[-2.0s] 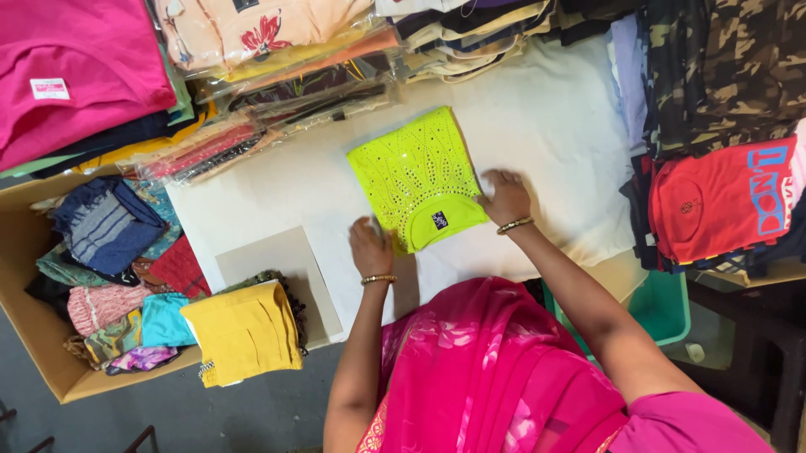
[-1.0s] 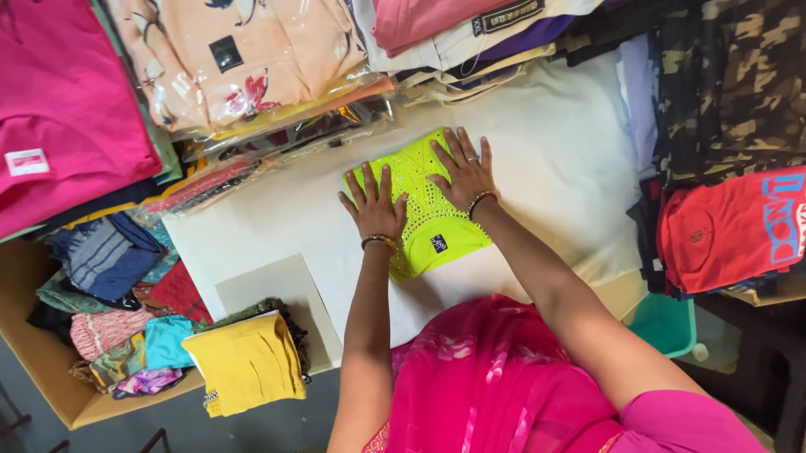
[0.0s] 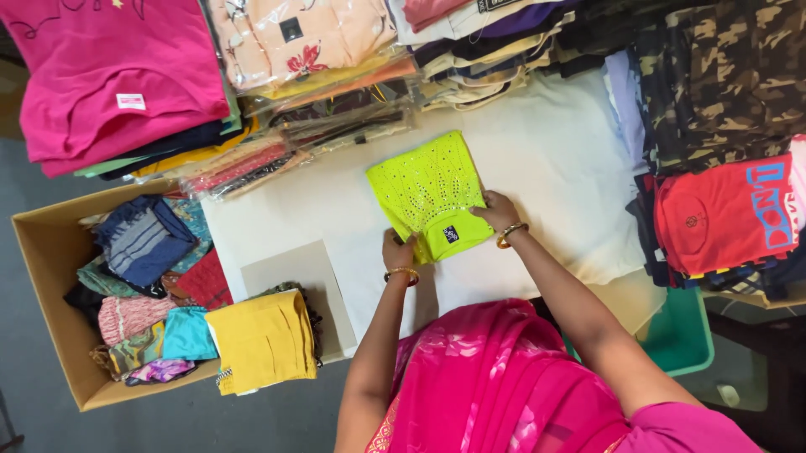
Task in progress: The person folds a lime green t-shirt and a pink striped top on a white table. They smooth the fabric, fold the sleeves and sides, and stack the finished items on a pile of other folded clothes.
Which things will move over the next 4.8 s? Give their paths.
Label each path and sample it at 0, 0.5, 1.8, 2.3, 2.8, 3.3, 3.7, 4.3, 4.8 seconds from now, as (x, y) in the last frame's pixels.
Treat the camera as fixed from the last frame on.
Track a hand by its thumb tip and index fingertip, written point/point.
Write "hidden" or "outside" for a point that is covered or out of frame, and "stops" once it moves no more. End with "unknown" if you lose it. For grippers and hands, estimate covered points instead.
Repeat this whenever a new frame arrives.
lime green t-shirt: (429, 195) (432, 210) (49, 59) (79, 36) (59, 45) stops
left hand: (414, 234)/(394, 228) (406, 242)/(399, 230) (61, 146)/(7, 108) (100, 1)/outside outside outside outside (80, 3)/outside outside
right hand: (471, 210)/(477, 197) (477, 223)/(469, 204) (160, 86)/(158, 27) (96, 49)/outside (109, 45)/outside (98, 17)/outside outside outside (415, 112)/(416, 82)

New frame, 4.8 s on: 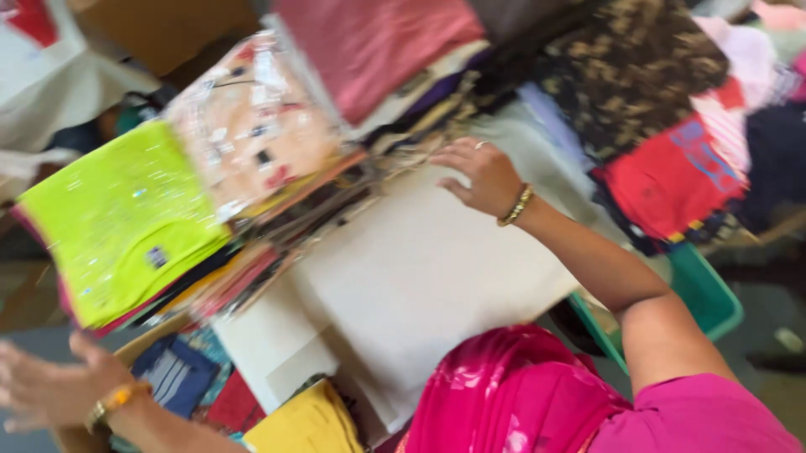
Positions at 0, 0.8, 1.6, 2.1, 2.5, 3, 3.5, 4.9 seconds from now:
pink striped top: (730, 107) (712, 131) (695, 109) (564, 179) (446, 242) (437, 244) (448, 276) (430, 216)
left hand: (82, 339)/(3, 348) (434, 314)/(428, 296) (444, 329)/(435, 312) (429, 320)/(420, 302) (363, 304)/(357, 293) (357, 277)/(338, 273) (373, 316)/(368, 310) (315, 296)/(318, 288)
right hand: (438, 182)/(433, 159) (710, 189)/(717, 180) (705, 162)/(714, 159) unknown

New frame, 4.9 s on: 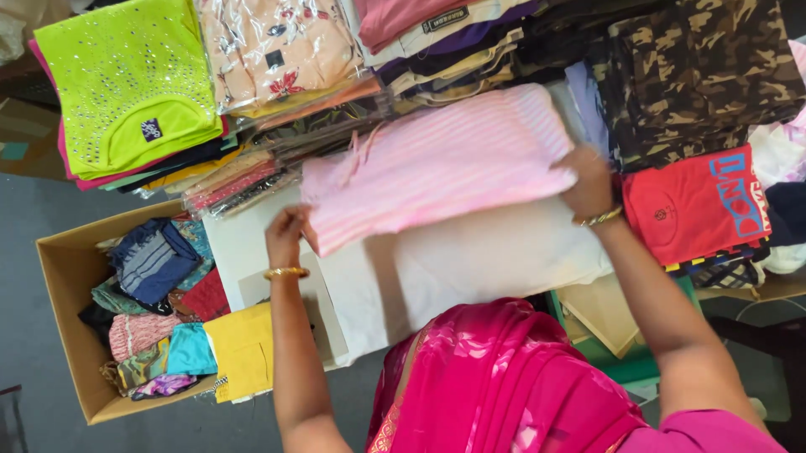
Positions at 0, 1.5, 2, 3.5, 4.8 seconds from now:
pink striped top: (435, 166) (425, 195) (421, 198) (421, 198) (434, 216)
left hand: (302, 216)/(307, 209) (381, 249)/(373, 240) (377, 261)/(363, 244) (430, 263)/(425, 236) (397, 221)/(384, 206)
right hand: (559, 175)/(558, 166) (468, 232)/(463, 213) (506, 219)/(514, 191) (450, 250)/(444, 219) (507, 232)/(494, 218)

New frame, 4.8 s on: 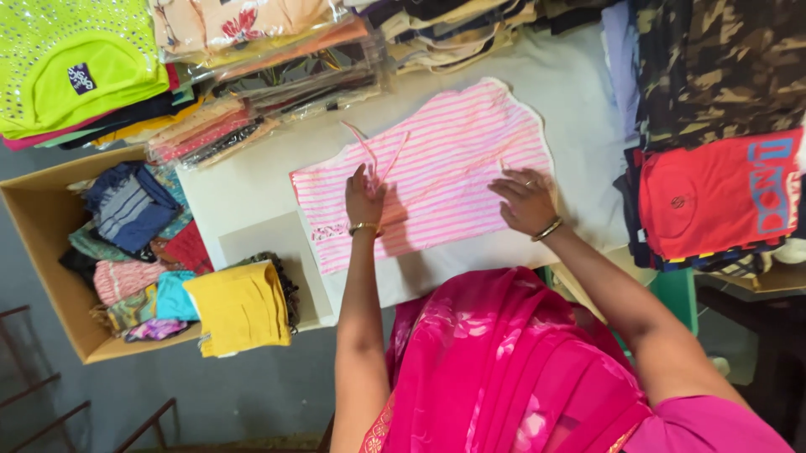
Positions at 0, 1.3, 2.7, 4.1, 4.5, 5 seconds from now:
pink striped top: (422, 176) (414, 171) (414, 190) stops
left hand: (380, 185)/(365, 168) (311, 169)/(309, 155) (300, 206)/(305, 199) (325, 185)/(316, 160) (295, 186)/(273, 174) (306, 165)/(286, 151)
right hand: (501, 205)/(489, 188) (470, 92)/(462, 69) (492, 197)/(486, 191) (458, 168)/(462, 138) (458, 169)/(464, 138) (430, 178)/(437, 141)

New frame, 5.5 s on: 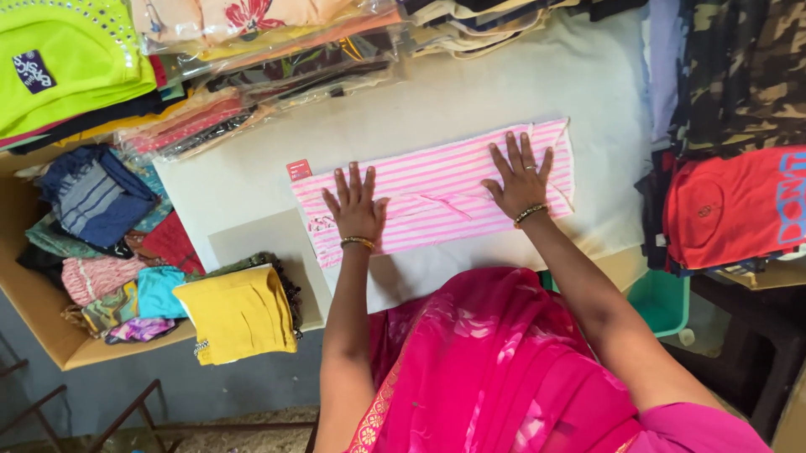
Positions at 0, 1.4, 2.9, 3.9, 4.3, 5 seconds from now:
pink striped top: (435, 195) (415, 210) (406, 216) (369, 226) (333, 235) (316, 242)
left hand: (389, 196)/(373, 168) (498, 182)/(493, 173) (490, 216)/(484, 191) (446, 247)/(410, 213) (344, 270)/(324, 262) (302, 275)/(278, 277)
right hand: (480, 180)/(491, 145) (505, 218)/(503, 202) (486, 205)/(510, 167) (434, 183)/(423, 182) (327, 205)/(319, 201) (274, 214)/(254, 212)

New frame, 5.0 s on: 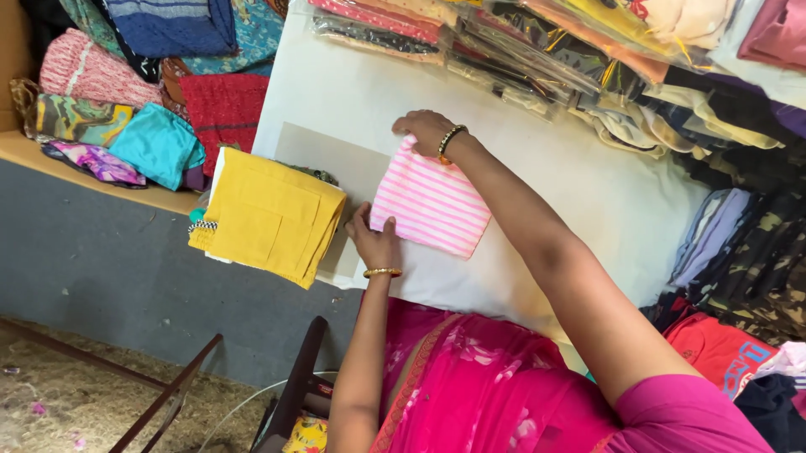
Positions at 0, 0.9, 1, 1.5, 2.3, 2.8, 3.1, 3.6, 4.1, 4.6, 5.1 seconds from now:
pink striped top: (431, 201) (530, 225) (526, 226) (528, 228) (530, 226) (522, 226) (517, 227) (524, 235) (524, 225) (512, 235) (514, 236)
left hand: (390, 220)/(366, 205) (478, 271)/(498, 263) (475, 277)/(492, 266) (486, 243)/(480, 222) (487, 245)/(482, 214) (486, 194)/(486, 179) (494, 180)/(489, 169) (499, 199)/(486, 169) (482, 241)/(471, 223) (466, 258)/(459, 238) (477, 251)/(464, 226)
right hand: (414, 151)/(399, 135) (553, 287)/(548, 275) (553, 292)/(548, 278) (557, 263)/(576, 233) (556, 248)/(574, 234) (567, 215)/(572, 207) (563, 194)/(574, 187) (561, 224)/(577, 214) (550, 260)/(558, 253) (540, 273)/(553, 270) (534, 272)/(538, 266)

